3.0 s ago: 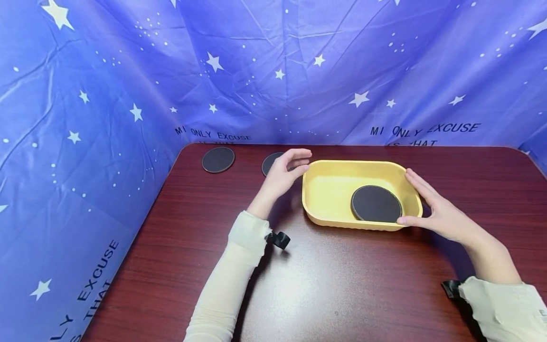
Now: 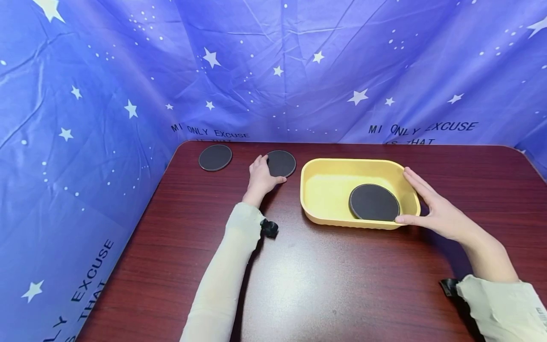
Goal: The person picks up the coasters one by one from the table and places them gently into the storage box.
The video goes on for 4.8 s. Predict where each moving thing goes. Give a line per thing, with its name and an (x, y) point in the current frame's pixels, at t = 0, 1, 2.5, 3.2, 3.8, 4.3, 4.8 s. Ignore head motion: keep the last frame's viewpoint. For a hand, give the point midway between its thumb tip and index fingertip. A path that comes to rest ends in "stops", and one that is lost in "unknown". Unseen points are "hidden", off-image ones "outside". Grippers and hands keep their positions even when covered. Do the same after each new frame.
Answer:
round black coaster: (279, 164) (276, 167) (283, 160) (289, 156) (310, 163) (327, 173) (339, 179)
left hand: (279, 166) (270, 165) (271, 155) (277, 151) (297, 157) (315, 165) (327, 169)

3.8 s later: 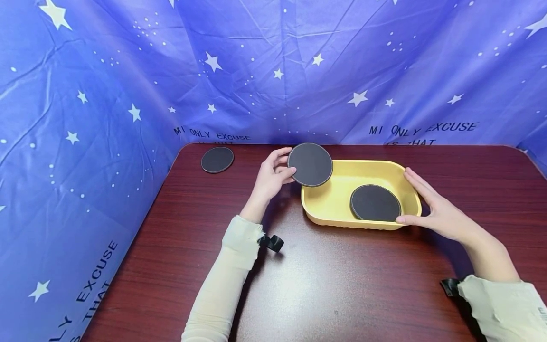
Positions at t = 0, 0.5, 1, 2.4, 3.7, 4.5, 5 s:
round black coaster: (310, 164) (327, 173) (340, 180) (368, 202) (375, 204) stops
left hand: (298, 158) (315, 166) (328, 170) (357, 190) (357, 184) (312, 163) (268, 154)

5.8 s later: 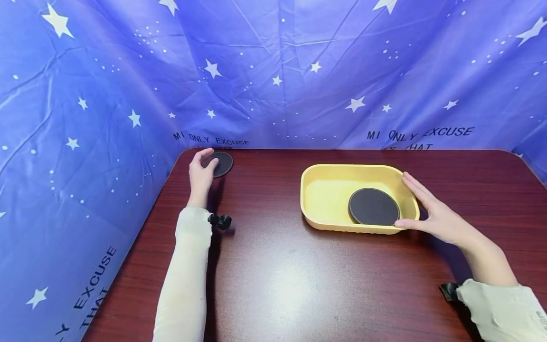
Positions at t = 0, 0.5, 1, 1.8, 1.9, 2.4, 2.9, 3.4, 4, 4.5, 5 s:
round black coaster: (216, 164) (216, 164) (216, 164) (215, 164) (215, 164) (214, 167) (222, 164) (238, 161) (261, 161) (285, 165) (309, 176)
left hand: (217, 153) (209, 162) (212, 166) (212, 165) (211, 165) (206, 167) (212, 161) (227, 158) (248, 156) (271, 157) (295, 165)

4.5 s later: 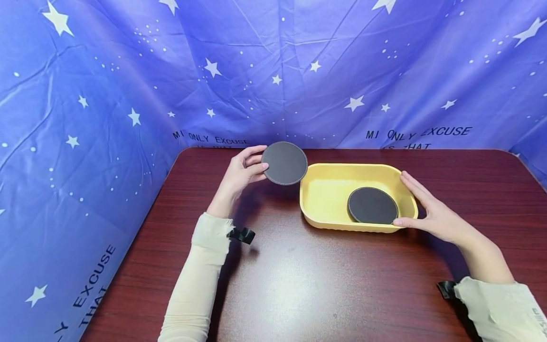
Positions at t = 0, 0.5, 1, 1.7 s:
round black coaster: (285, 163) (309, 174) (328, 181) (352, 192)
left hand: (270, 156) (295, 164) (316, 169) (341, 178)

